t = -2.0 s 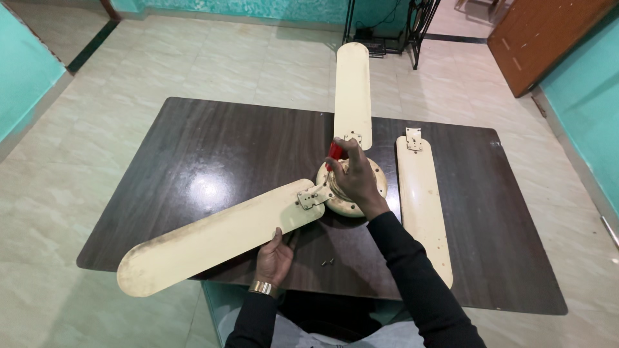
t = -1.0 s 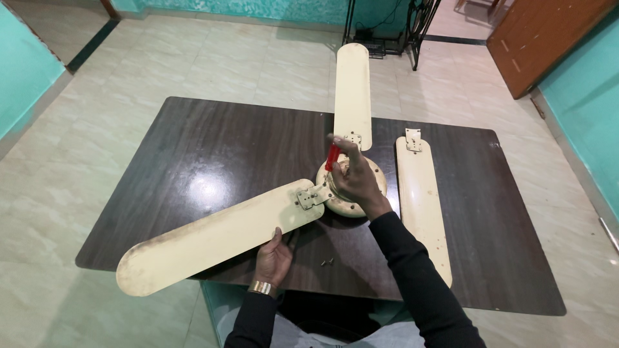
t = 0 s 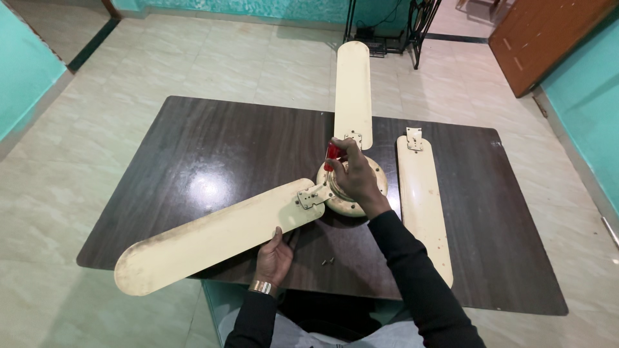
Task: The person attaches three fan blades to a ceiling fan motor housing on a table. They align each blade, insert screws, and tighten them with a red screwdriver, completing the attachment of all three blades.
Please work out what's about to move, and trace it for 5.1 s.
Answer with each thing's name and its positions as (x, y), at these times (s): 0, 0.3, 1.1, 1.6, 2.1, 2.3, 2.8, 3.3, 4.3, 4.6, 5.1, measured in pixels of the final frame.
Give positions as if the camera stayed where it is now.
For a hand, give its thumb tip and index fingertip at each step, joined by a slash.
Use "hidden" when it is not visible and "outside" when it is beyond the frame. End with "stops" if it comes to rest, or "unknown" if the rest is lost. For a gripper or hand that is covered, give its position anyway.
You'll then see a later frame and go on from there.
red-handled screwdriver: (331, 159) (332, 158) (333, 157) (374, 215) (362, 244) (364, 243) stops
cream fan blade: (424, 206) (424, 206) (424, 206) (424, 206) (424, 206) (424, 206) (427, 204) (433, 213) (449, 230) (459, 237) (455, 259)
left hand: (279, 230)/(277, 216) (279, 230)/(278, 215) (279, 229)/(279, 215) (299, 230)/(300, 221) (334, 260)/(342, 251) (329, 258)/(338, 250) (331, 258)/(336, 250) (332, 257)/(336, 249) (321, 260)/(331, 248) stops
right hand: (328, 161)/(334, 141) (327, 159)/(338, 141) (333, 159)/(340, 145) (371, 223)/(388, 212) (371, 261)/(376, 256) (375, 257)/(388, 248) (413, 249)/(462, 234) (419, 259)/(464, 238) (436, 282)/(485, 258) (455, 296)/(496, 267) (494, 346)/(514, 290)

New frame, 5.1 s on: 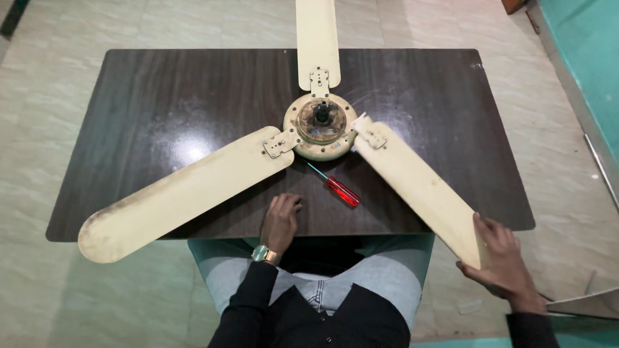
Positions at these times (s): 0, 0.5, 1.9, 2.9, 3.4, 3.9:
cream fan blade: (426, 193) (431, 199) (442, 201) (446, 199) stops
left hand: (293, 208)/(299, 197) (319, 197)/(326, 193) (382, 179)/(386, 189) (312, 198)/(313, 196) (306, 197)/(312, 190) (305, 195)/(308, 191)
right hand: (459, 267)/(479, 215) (473, 267)/(478, 212) (405, 184)/(394, 182) (407, 183)/(398, 181) stops

